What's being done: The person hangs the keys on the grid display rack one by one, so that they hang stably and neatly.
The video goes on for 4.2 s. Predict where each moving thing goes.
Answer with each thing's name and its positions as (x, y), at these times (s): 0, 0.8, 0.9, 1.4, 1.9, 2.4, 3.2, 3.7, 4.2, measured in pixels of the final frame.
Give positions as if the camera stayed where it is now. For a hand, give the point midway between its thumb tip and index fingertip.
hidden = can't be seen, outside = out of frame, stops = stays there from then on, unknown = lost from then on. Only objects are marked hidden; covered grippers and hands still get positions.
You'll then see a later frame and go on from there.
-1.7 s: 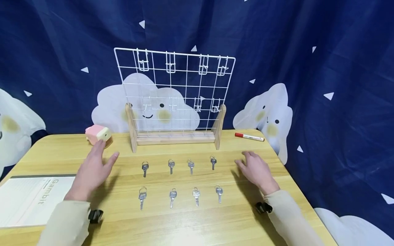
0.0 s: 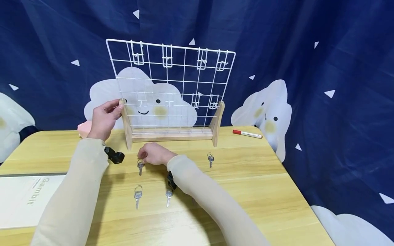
metal key with ring: (140, 166) (141, 170) (141, 168) (141, 155) (143, 144) (143, 115) (139, 90) (136, 70) (139, 69)
right hand: (138, 161) (139, 163) (138, 162) (138, 152) (140, 137) (140, 105) (137, 77) (135, 55) (137, 55)

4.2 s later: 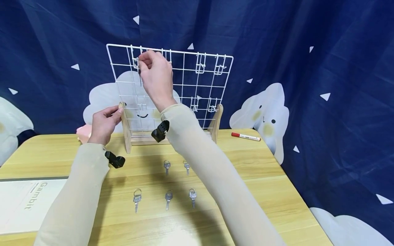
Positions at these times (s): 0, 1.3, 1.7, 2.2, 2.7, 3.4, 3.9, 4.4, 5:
right hand: (137, 59) (153, 115) (161, 132) (165, 151) (164, 160) (164, 164) (164, 165) (167, 166) (166, 160)

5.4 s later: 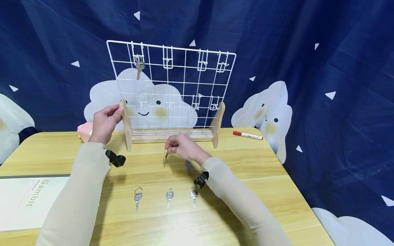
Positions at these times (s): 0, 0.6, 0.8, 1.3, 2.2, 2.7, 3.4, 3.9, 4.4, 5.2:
metal key with ring: (166, 156) (168, 148) (168, 143) (168, 131) (167, 101) (169, 77) (167, 72) stops
right hand: (165, 152) (166, 142) (166, 138) (166, 124) (166, 92) (170, 65) (168, 59) (171, 68) (177, 101) (186, 141)

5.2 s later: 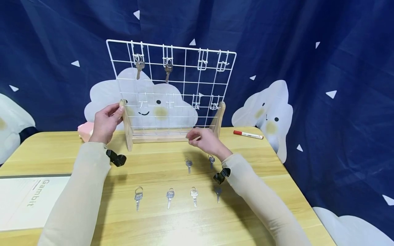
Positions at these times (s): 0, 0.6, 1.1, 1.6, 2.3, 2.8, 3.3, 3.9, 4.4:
metal key with ring: (189, 165) (189, 165) (189, 165) (189, 165) (189, 165) (191, 161) (187, 153) (187, 145) (187, 139)
right hand: (186, 140) (187, 155) (186, 159) (185, 159) (186, 159) (188, 156) (186, 151) (186, 141) (187, 134)

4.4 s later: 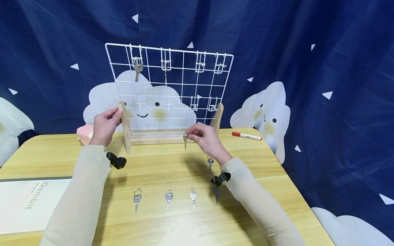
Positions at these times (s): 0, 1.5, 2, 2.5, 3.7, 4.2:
metal key with ring: (185, 141) (196, 102) (200, 83) (202, 75) stops
right hand: (185, 135) (199, 92) (204, 73) (206, 64) (209, 90) (208, 121)

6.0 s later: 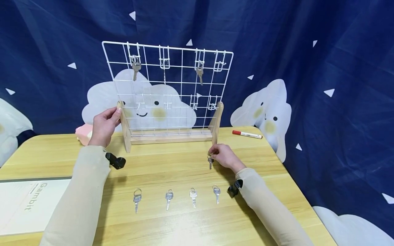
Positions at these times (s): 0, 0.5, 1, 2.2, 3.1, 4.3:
metal key with ring: (210, 161) (209, 160) (209, 156) (210, 137) (216, 113) (225, 77)
right hand: (209, 155) (209, 153) (210, 151) (211, 130) (216, 104) (228, 65)

